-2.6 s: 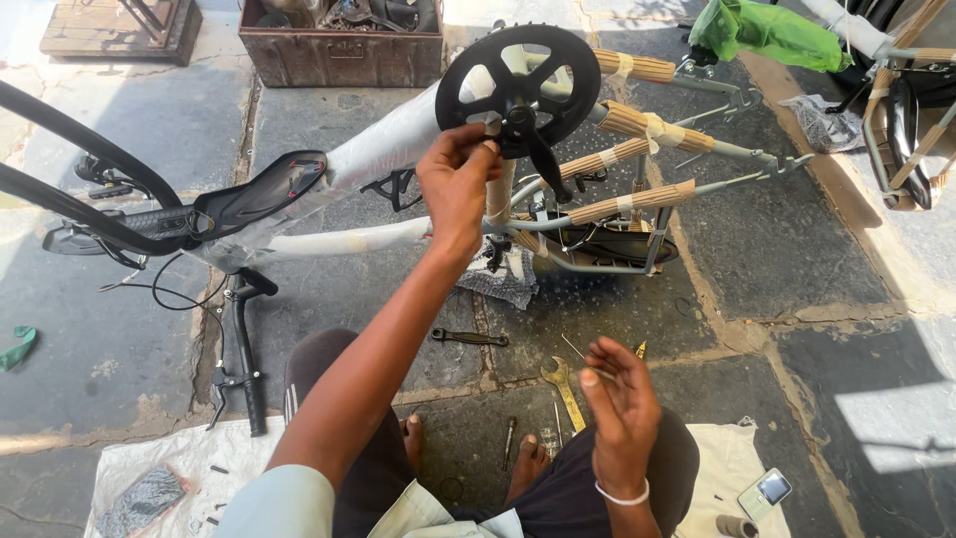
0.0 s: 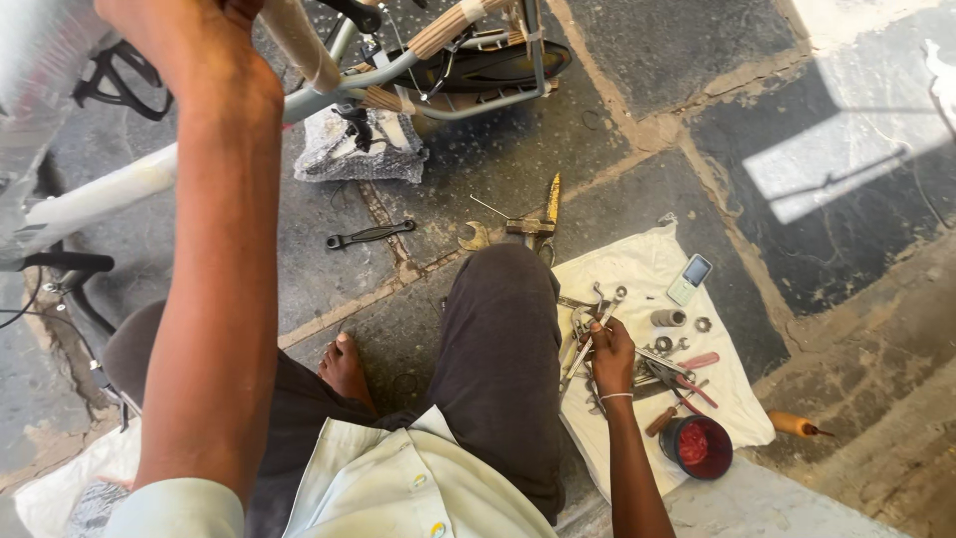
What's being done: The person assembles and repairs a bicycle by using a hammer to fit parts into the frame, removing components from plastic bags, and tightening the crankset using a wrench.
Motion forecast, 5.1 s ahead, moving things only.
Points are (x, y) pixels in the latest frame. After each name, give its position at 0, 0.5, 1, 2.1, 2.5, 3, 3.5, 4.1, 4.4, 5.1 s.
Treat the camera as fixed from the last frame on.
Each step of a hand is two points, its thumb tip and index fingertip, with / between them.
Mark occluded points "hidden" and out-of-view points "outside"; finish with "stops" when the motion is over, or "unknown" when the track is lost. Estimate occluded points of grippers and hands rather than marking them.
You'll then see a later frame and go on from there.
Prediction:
long silver ring wrench: (593, 335) (610, 324) outside outside outside (207, 1) outside outside outside outside
right hand: (592, 319)/(591, 312) (615, 305)/(615, 305) outside outside outside (231, 39)/(242, 34) outside (232, 49)/(242, 55) outside outside

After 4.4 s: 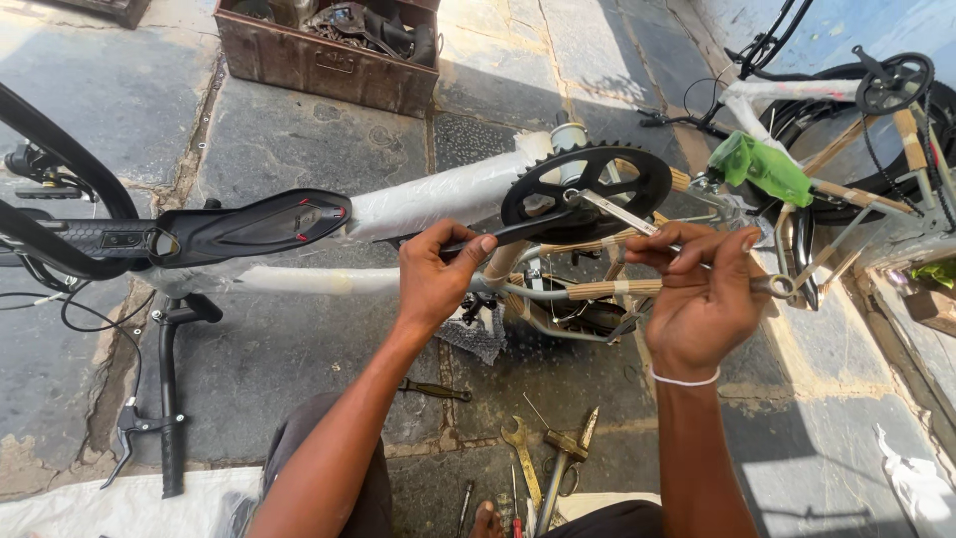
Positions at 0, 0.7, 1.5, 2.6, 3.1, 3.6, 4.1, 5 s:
black crankset (chainring with crank arm): (584, 194) (591, 195) (593, 205) (593, 205) (593, 205) (593, 205) (593, 205) (576, 242)
long silver ring wrench: (678, 245) (640, 277) (779, 513) hidden hidden hidden hidden hidden
hammer with metal handle: (556, 478) (556, 478) (556, 478) hidden (719, 520) outside outside (827, 57)
left hand: (491, 240)/(478, 246) (493, 242)/(478, 248) (467, 447)/(476, 430) (398, 495)/(398, 459) (522, 419)/(463, 377) (546, 281)/(543, 290) (549, 235)/(508, 263) (621, 237)/(589, 257)
right hand: (761, 237)/(685, 266) (709, 300)/(648, 307) (772, 498)/(742, 511) (550, 466)/(564, 475) outside outside (939, 256)/outside (791, 115)/(747, 139)

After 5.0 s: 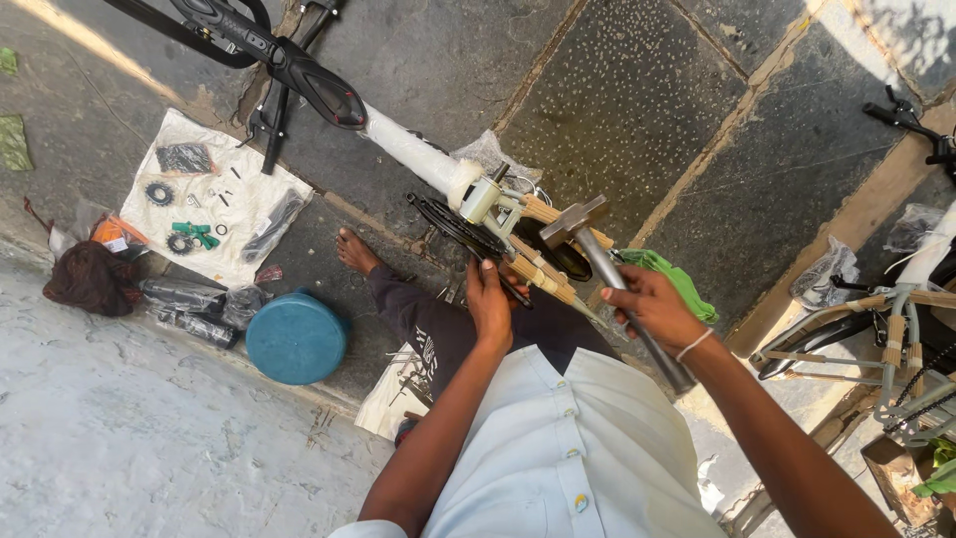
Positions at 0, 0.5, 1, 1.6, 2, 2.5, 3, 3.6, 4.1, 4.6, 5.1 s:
hammer with metal handle: (609, 276) (579, 275) (580, 269) (555, 265) (555, 262) (555, 263) (556, 264) (637, 223) (576, 253) (547, 259) (541, 257)
left hand: (483, 251)/(483, 240) (478, 264)/(484, 256) (447, 226)/(457, 228) (444, 223)/(453, 228) (425, 212)/(423, 202) (374, 217)/(371, 189) (355, 233)/(403, 206) (503, 287)/(494, 271) (430, 253)/(442, 245) (450, 229)/(471, 232) (436, 219)/(447, 223)
right hand: (588, 282)/(591, 266) (549, 274)/(553, 267) (558, 273)/(567, 261) (530, 264)/(543, 260) (534, 264)/(547, 257) (534, 265)/(547, 252) (534, 264)/(545, 247) (614, 227)/(619, 223) (551, 254)/(563, 244) (529, 259)/(540, 246) (529, 259)/(540, 251)

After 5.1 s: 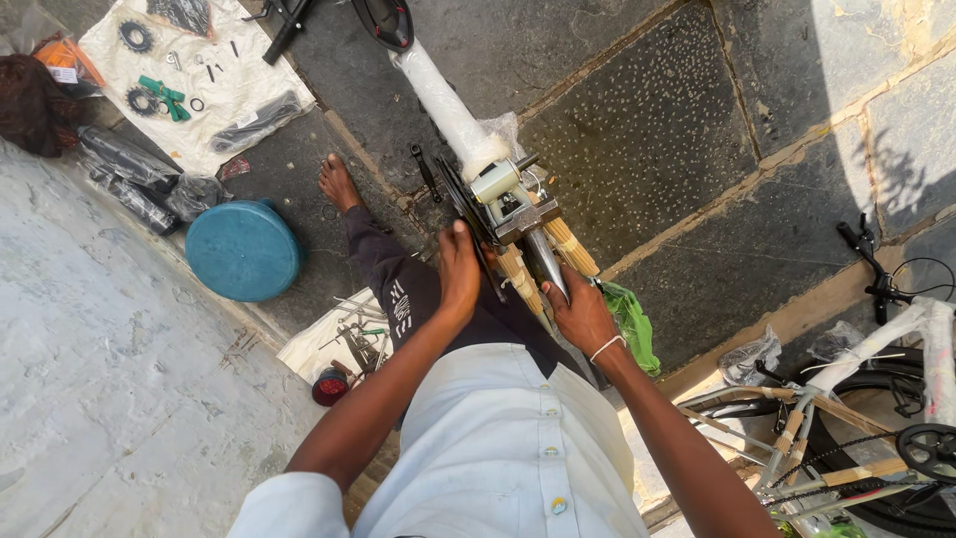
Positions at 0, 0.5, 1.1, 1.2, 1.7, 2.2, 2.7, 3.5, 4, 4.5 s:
hammer with metal handle: (548, 267) (548, 270) (562, 270) (608, 263) (570, 282) (549, 272) (549, 273) (553, 274) (587, 290) (546, 275)
left hand: (452, 190)/(456, 195) (406, 94)/(425, 125) (465, 240)/(448, 215) (465, 248)/(446, 215) (460, 229)/(444, 200) (461, 186)/(462, 193) (458, 176)/(443, 162) (466, 252)/(462, 244) (471, 259)/(465, 245) (397, 135)/(393, 119)
right hand: (530, 264)/(541, 259) (526, 262)/(540, 259) (548, 268)/(558, 259) (589, 262)/(596, 252) (543, 275)/(554, 267) (529, 267)/(543, 256) (529, 268)/(544, 255) (535, 272)/(546, 261) (571, 270)/(579, 272) (524, 271)/(538, 256)

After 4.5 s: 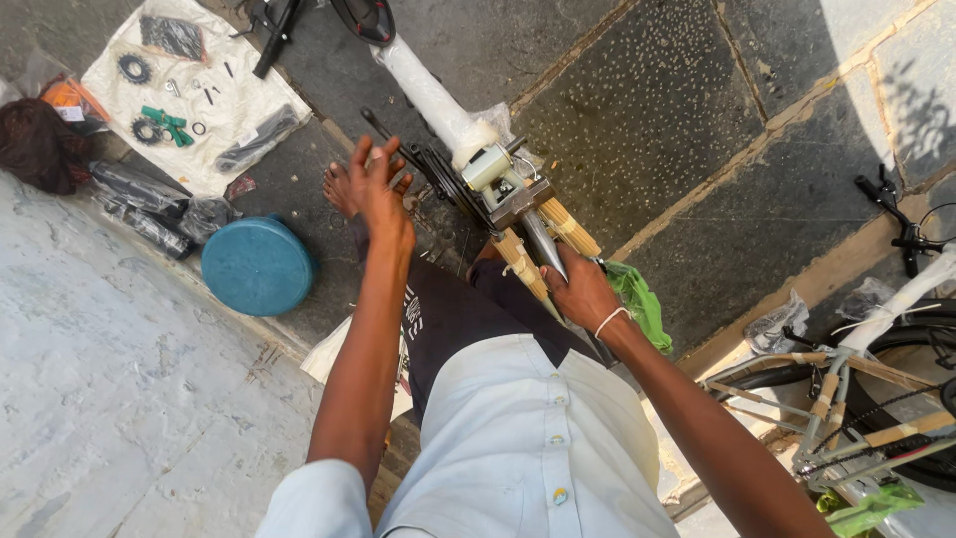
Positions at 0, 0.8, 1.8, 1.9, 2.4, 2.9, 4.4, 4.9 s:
hammer with metal handle: (548, 253) (548, 252) (547, 250) (547, 249) (546, 248) (547, 246) (574, 252) (703, 352)
left hand: (385, 128)/(381, 115) (442, 191)/(455, 201) (406, 191)/(438, 200) (463, 238)/(460, 235) (448, 219)/(453, 210) (452, 172)/(447, 179) (481, 251)/(467, 229) (424, 151)/(431, 158)
right hand: (524, 250)/(538, 235) (526, 251)/(540, 234) (528, 249)/(539, 231) (528, 251)/(540, 233) (524, 246)/(538, 235) (521, 242)/(538, 231) (552, 244)/(564, 237) (678, 326)/(683, 333)

